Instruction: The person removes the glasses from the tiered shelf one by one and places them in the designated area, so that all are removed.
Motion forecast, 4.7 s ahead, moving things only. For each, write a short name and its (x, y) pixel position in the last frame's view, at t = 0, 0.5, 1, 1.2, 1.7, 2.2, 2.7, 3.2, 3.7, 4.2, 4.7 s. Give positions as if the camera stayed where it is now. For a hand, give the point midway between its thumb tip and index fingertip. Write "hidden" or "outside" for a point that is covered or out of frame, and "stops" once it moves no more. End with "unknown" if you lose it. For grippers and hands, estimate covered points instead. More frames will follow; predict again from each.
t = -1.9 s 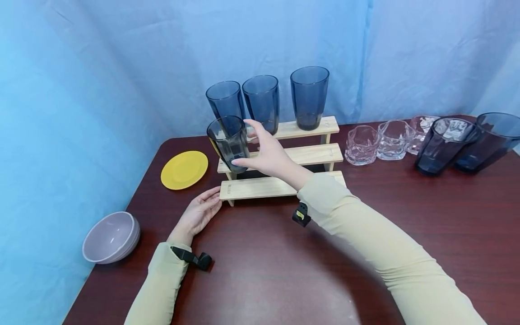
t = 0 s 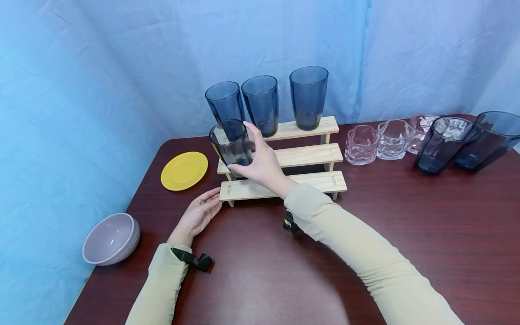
smoky gray tall glass: (233, 148) (237, 148) (242, 147) (252, 150) (278, 156) (300, 161) (322, 168) (349, 165) (370, 162) (388, 163) (398, 162)
right hand: (242, 143) (245, 144) (251, 143) (261, 146) (286, 151) (310, 158) (332, 163) (359, 158) (380, 156) (398, 154) (407, 152)

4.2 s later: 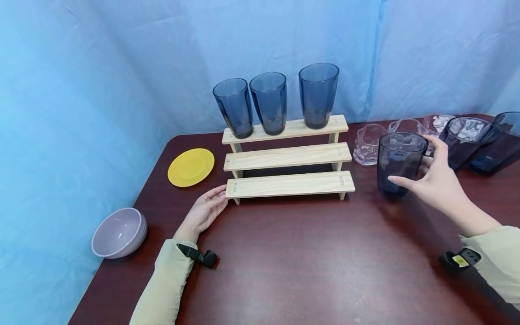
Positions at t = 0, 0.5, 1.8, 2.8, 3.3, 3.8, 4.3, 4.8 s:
smoky gray tall glass: (399, 163) (410, 163) (415, 162) (416, 155) (415, 152) (415, 151) stops
right hand: (409, 154) (419, 153) (425, 154) (430, 148) (431, 146) (431, 146) (432, 146) (442, 145)

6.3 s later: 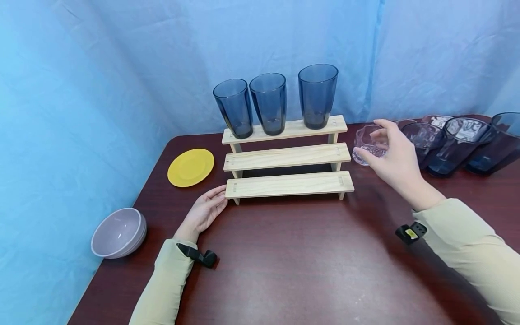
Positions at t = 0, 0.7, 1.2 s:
right hand: (368, 134) (344, 102) (325, 89)

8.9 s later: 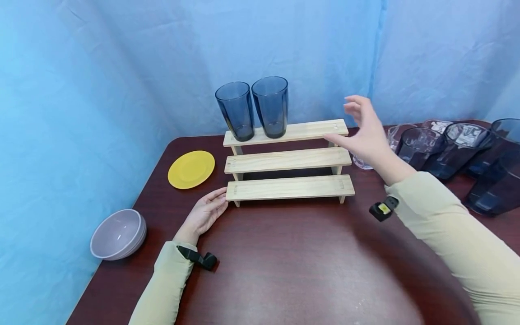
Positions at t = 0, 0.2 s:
right hand: (337, 117) (318, 113)

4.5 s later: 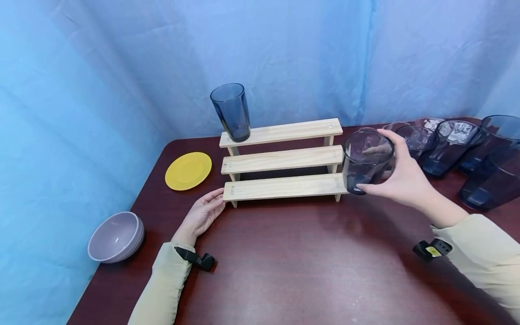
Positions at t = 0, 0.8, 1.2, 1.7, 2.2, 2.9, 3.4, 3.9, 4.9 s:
blue tall glass: (365, 161) (415, 179) (423, 180) (430, 184) (431, 184) (434, 182) hidden hidden (460, 176)
right hand: (371, 159) (422, 175) (429, 178) (442, 177) (438, 167) (443, 170) unknown

